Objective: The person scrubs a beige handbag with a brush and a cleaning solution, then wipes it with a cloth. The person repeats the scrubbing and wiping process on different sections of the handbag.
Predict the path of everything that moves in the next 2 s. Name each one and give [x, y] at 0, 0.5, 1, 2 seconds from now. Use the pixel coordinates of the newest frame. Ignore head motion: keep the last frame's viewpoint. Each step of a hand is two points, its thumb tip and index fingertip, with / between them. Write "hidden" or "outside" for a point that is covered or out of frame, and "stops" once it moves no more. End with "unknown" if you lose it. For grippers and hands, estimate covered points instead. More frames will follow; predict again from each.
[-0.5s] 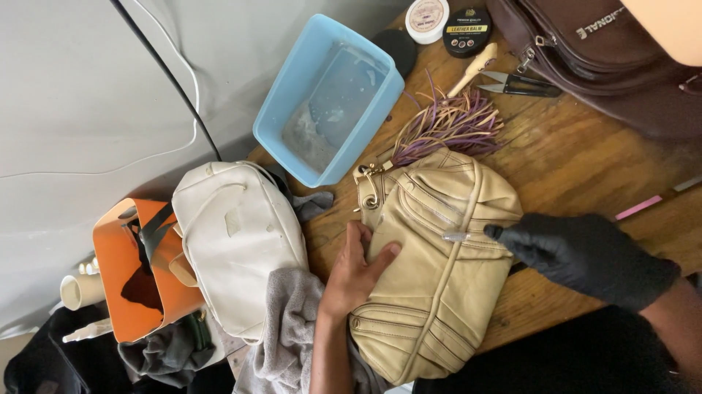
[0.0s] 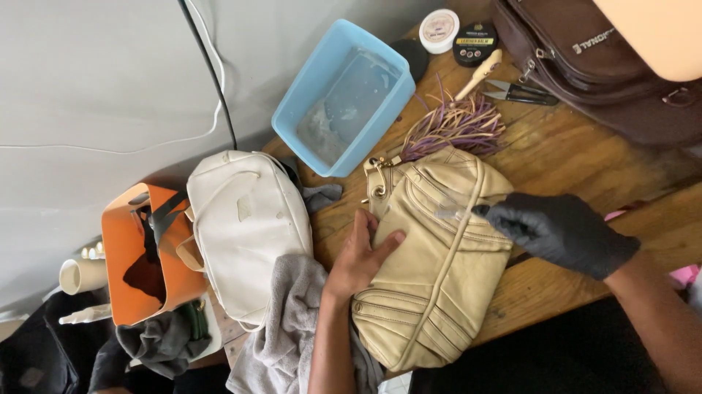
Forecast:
small clear scrubbing brush: [456, 212] [450, 185] [477, 171] [471, 177]
right hand: [503, 219]/[482, 198] [489, 205]/[477, 188] [512, 194]/[504, 182] [494, 218]/[483, 191]

